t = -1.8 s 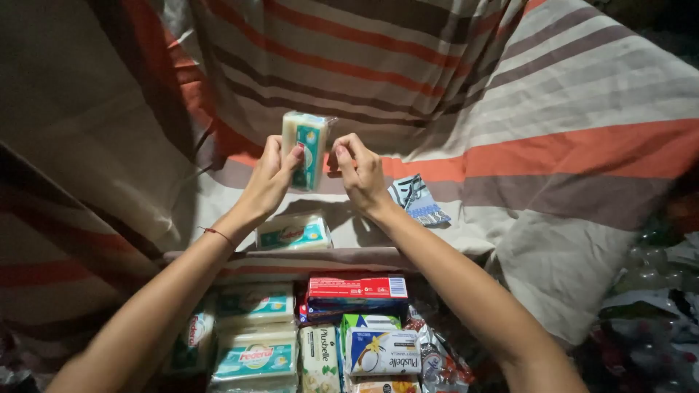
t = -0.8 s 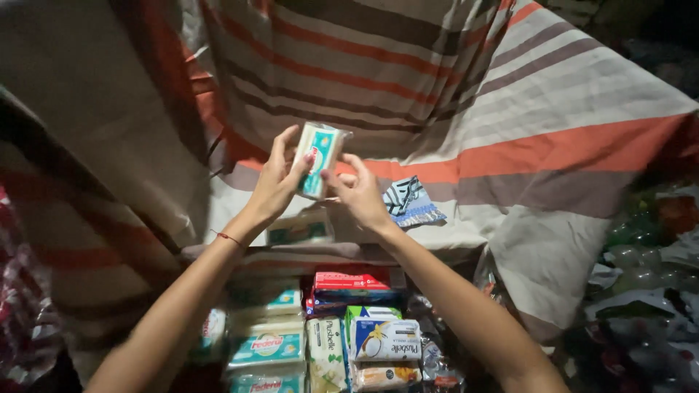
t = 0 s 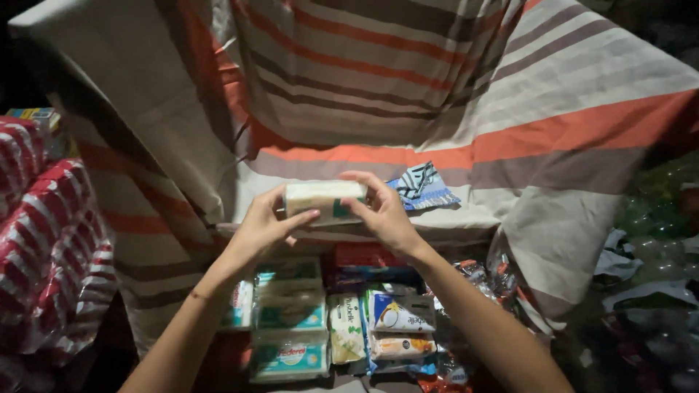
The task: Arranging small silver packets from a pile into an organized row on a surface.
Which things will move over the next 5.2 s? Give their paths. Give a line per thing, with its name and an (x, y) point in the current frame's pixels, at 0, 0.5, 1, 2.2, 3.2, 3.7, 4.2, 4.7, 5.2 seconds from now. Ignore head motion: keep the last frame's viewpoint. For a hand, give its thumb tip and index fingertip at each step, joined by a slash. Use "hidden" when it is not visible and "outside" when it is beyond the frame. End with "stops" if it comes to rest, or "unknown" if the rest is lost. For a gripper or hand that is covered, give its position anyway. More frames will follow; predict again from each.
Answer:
white Federal soap bar with teal label: (324, 202) (293, 264) (298, 271) (292, 271) stops
white Federal soap bar with teal label: (323, 210) (323, 210) (323, 210) (364, 139) (363, 145) (365, 144) (374, 140) (374, 142) (357, 141)
left hand: (321, 212)/(311, 193) (262, 289)/(281, 256) (292, 283)/(288, 264) (362, 132)/(358, 131) (350, 154)/(348, 165) (347, 142)/(349, 155) (361, 154)/(355, 170) (357, 144)/(358, 157) (356, 136)/(343, 138)
right hand: (342, 202)/(344, 173) (318, 263)/(316, 267) (317, 264)/(309, 257) (358, 167)/(372, 123) (352, 169)/(371, 125) (372, 135)/(373, 121) (380, 137)/(384, 117) (375, 145)/(387, 114) (356, 171)/(353, 134)

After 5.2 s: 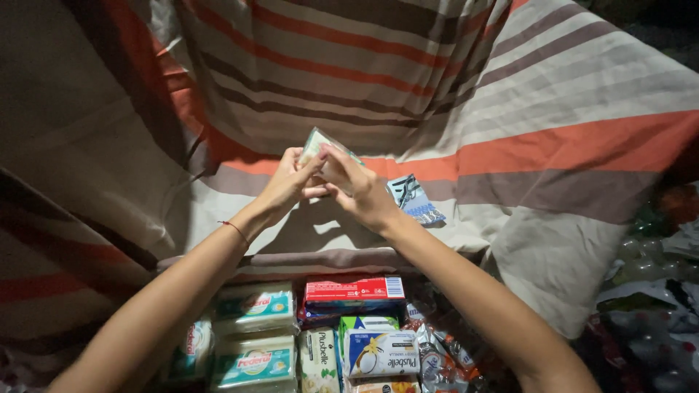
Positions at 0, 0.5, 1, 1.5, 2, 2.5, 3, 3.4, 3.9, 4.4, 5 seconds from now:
white Federal soap bar with teal label: (329, 156) (332, 162) (336, 170) (320, 344) (324, 376) (322, 369) stops
blue patterned cloth: (415, 203) (415, 203) (415, 203) (415, 203) (415, 203) (415, 203) (385, 213) (389, 212) (365, 177) (326, 182) (362, 180)
left hand: (327, 151)/(315, 151) (321, 152)/(306, 146) (298, 147)/(301, 151) (267, 171)/(276, 172) (265, 172)/(279, 183) (277, 180)/(283, 194) (277, 179)/(281, 195) (275, 181)/(281, 195) (293, 191)/(288, 183) (278, 169)/(270, 158) (346, 179)/(341, 172)
right hand: (329, 189)/(324, 148) (321, 179)/(352, 125) (333, 185)/(333, 157) (335, 338)/(327, 333) (317, 374)/(328, 364) (330, 334)/(324, 327) (392, 241)/(376, 198) (400, 252)/(401, 214) (376, 162)/(369, 154) (348, 159)/(338, 158) (375, 157)/(375, 148)

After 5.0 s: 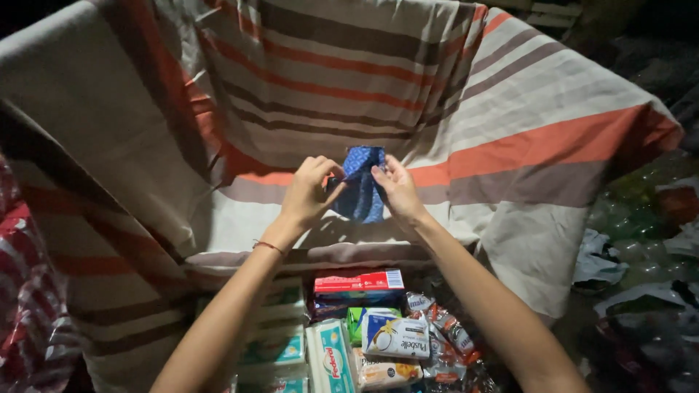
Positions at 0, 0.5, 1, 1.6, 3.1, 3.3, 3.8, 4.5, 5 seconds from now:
blue patterned cloth: (359, 184) (328, 183) (333, 175) (336, 185) (325, 169) (337, 172) (334, 169) (337, 168) (348, 187)
left hand: (345, 185)/(340, 178) (302, 158)/(306, 143) (301, 152)/(297, 140) (311, 150)/(294, 125) (301, 143)/(289, 125) (308, 167)/(304, 139) (290, 160)/(294, 149) (305, 148)/(291, 144) (343, 201)/(344, 163)
right hand: (370, 164)/(370, 156) (341, 188)/(355, 183) (380, 146)/(372, 151) (363, 164)/(366, 152) (375, 168)/(370, 143) (389, 166)/(379, 143) (388, 167)/(375, 148) (392, 155)/(392, 143) (359, 171)/(356, 170)

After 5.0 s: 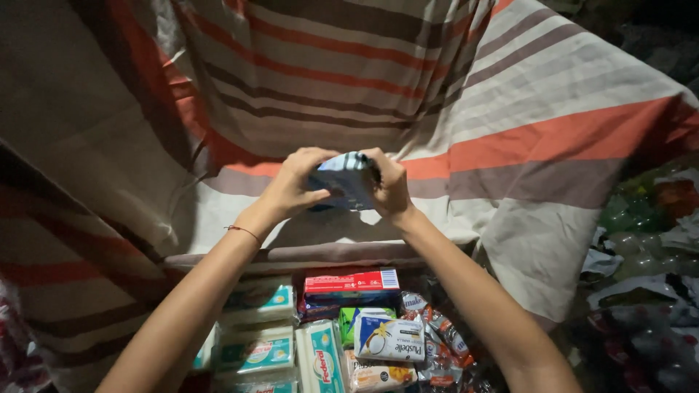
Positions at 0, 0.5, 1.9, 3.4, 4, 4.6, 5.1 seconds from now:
blue patterned cloth: (344, 181) (323, 176) (327, 155) (323, 189) (333, 194) (381, 209) (448, 205)
left hand: (338, 195)/(340, 154) (315, 163)/(319, 172) (328, 152)/(328, 150) (334, 150)/(333, 165) (341, 201)/(340, 176) (370, 204)/(379, 192) (482, 336)/(470, 327)
right hand: (356, 163)/(353, 161) (332, 186)/(331, 183) (343, 179)/(335, 172) (333, 174)/(335, 159) (343, 180)/(336, 148) (393, 219)/(388, 211) (451, 212)/(441, 196)

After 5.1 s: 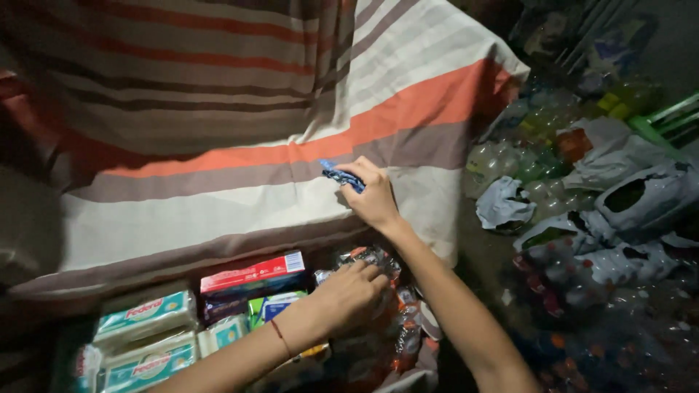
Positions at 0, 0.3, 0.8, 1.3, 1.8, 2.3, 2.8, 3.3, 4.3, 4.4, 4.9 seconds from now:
blue patterned cloth: (343, 177) (341, 179) (336, 181) (228, 91) (211, 103) (199, 118) (217, 103) (225, 102) (204, 114) (199, 119) (191, 124)
silver and orange scourer packet: hidden hidden (351, 267) (212, 112) (207, 122) (203, 107) (208, 121) (212, 119) (205, 104) (203, 105) (200, 107)
left hand: (387, 297)/(378, 290) (387, 297)/(394, 278) (345, 281)/(354, 236) (209, 93)/(229, 102) (195, 93)/(220, 100) (179, 90)/(222, 101) (201, 94)/(225, 101) (201, 98)/(220, 102) (186, 91)/(224, 103) (190, 91)/(225, 107) (179, 92)/(215, 98)
right hand: (346, 183)/(335, 169) (344, 185)/(332, 172) (343, 187)/(329, 176) (249, 102)/(215, 82) (230, 124)/(201, 105) (207, 150)/(182, 138) (223, 132)/(201, 114) (242, 132)/(214, 99) (201, 150)/(185, 136) (200, 153)/(183, 142) (198, 148)/(184, 145)

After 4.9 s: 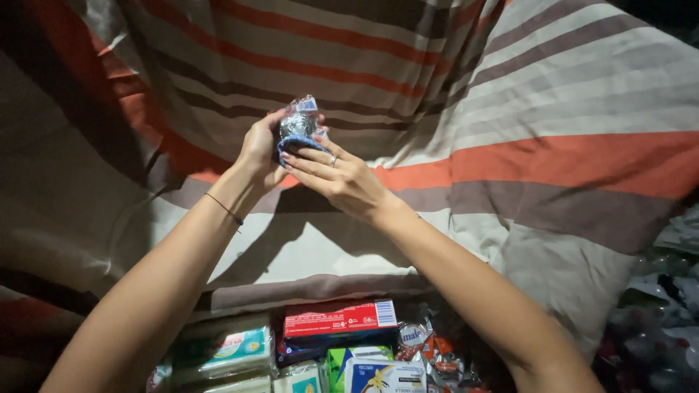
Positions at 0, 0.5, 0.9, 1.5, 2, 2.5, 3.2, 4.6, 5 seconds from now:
blue patterned cloth: (299, 147) (326, 123) (311, 128) (348, 149) (352, 132) (312, 135) (319, 137) (299, 148) (318, 133)
silver and orange scourer packet: (299, 123) (296, 134) (303, 151) (324, 147) (321, 143) (304, 139) (317, 156) (293, 121) (290, 126)
left hand: (282, 106)/(315, 115) (281, 113)/(294, 116) (301, 118)/(315, 118) (344, 173)/(344, 136) (345, 147)/(341, 140) (324, 157)/(325, 134) (342, 178)/(347, 152) (259, 104)/(305, 106) (256, 104)/(300, 107)
right hand: (304, 176)/(286, 169) (337, 148)/(315, 132) (306, 165)/(299, 138) (344, 143)/(339, 138) (368, 124)/(355, 116) (321, 157)/(305, 141) (316, 157)/(308, 135) (308, 174)/(292, 165) (323, 158)/(307, 147)

